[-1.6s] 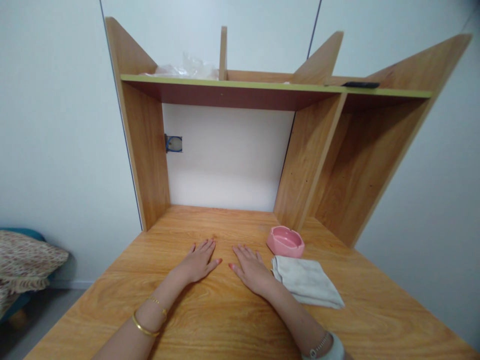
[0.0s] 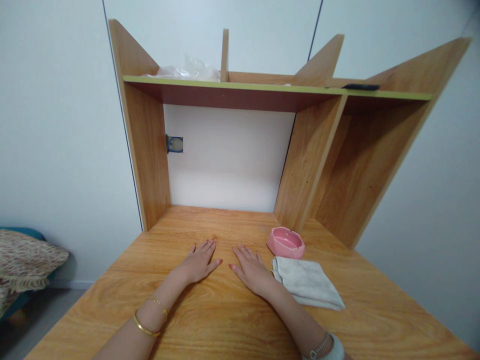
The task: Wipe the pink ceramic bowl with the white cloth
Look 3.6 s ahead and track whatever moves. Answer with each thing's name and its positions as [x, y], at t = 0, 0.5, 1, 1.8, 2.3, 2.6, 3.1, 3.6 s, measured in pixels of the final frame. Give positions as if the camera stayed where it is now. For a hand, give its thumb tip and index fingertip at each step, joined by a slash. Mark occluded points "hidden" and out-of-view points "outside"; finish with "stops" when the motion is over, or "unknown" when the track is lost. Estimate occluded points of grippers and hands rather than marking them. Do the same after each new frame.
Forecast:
pink ceramic bowl: [286, 243] [286, 243] [286, 243] [284, 242] [259, 235] [239, 251] [232, 258] [204, 230]
right hand: [232, 265]/[234, 250] [245, 245]/[248, 232] [296, 236]/[301, 234] [299, 242]/[299, 249] [276, 234]/[270, 227] [255, 245]/[245, 235] [247, 250]/[238, 239] [246, 244]/[241, 233]

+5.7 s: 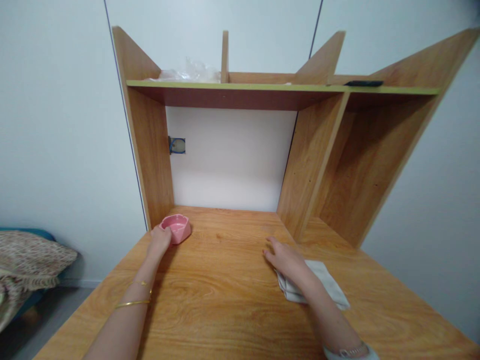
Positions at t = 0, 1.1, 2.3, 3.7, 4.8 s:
white cloth: [319, 281] [319, 283] [226, 260] hidden [168, 257]
right hand: [267, 250]/[268, 240] [283, 268]/[277, 256] [248, 267]/[228, 259] [247, 267]/[236, 241] [240, 259]/[247, 244]

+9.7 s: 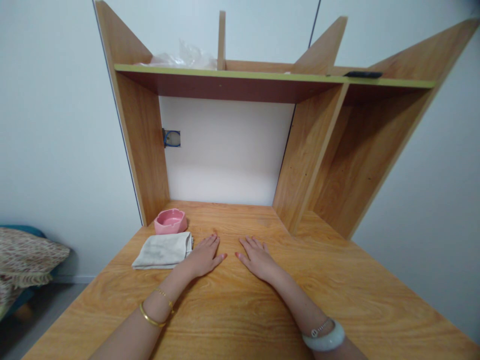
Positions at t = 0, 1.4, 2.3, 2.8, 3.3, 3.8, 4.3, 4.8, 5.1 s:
pink ceramic bowl: [171, 221] [171, 221] [171, 221] [173, 221] [172, 220] [171, 223] [176, 224] [178, 225] [185, 226]
white cloth: [164, 251] [164, 251] [164, 251] [164, 251] [167, 250] [203, 245] [248, 237] stops
left hand: [226, 256]/[220, 240] [228, 256]/[223, 240] [173, 217]/[172, 208] [158, 219]/[160, 226] [161, 220]/[163, 229] [158, 221]/[160, 229] [164, 221]/[166, 225] [165, 222]/[169, 227] [173, 219]/[177, 219]

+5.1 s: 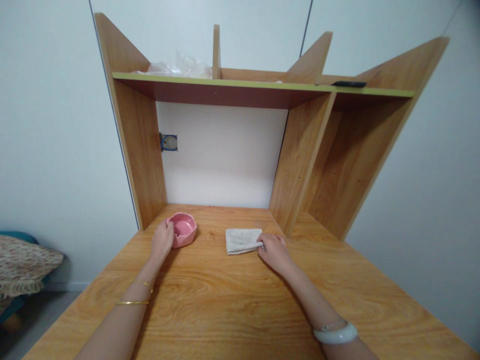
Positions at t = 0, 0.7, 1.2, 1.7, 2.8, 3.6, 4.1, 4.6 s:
pink ceramic bowl: [182, 230] [208, 242] [206, 239] [205, 239] [213, 241] [211, 244] [214, 244] [221, 246]
white cloth: [244, 241] [245, 241] [244, 242] [257, 242] [241, 230] [233, 238] [236, 238] [251, 244]
left hand: [170, 223]/[174, 223] [198, 228]/[203, 227] [197, 227]/[200, 223] [199, 226]/[200, 223] [210, 228]/[209, 222] [217, 234]/[215, 221] [220, 238]/[218, 222] [226, 244]/[225, 225]
right hand: [263, 248]/[258, 246] [267, 241]/[265, 243] [258, 252]/[259, 246] [275, 231]/[272, 231] [228, 239]/[223, 234] [231, 239]/[240, 227] [228, 243]/[239, 223] [232, 243]/[233, 240]

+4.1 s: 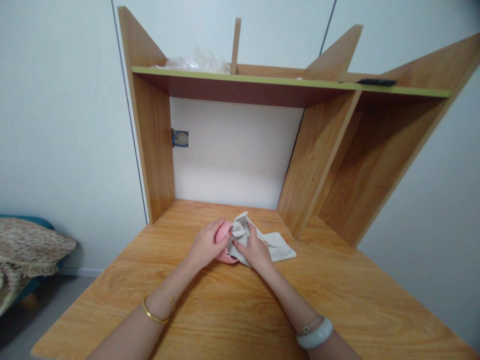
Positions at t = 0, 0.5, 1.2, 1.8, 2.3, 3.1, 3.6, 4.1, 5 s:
pink ceramic bowl: [224, 242] [231, 244] [231, 244] [245, 231] [240, 232] [234, 237] [233, 236] [240, 232] [236, 237]
white cloth: [246, 237] [261, 244] [267, 248] [274, 251] [271, 253] [271, 254] [270, 253] [273, 257] [258, 257]
left hand: [229, 236]/[227, 220] [235, 242]/[234, 224] [233, 237]/[231, 220] [249, 257]/[236, 225] [247, 253]/[234, 228] [237, 251]/[229, 221] [239, 247]/[225, 220] [246, 255]/[231, 224] [241, 255]/[229, 223]
right hand: [235, 241]/[247, 223] [240, 242]/[240, 239] unknown

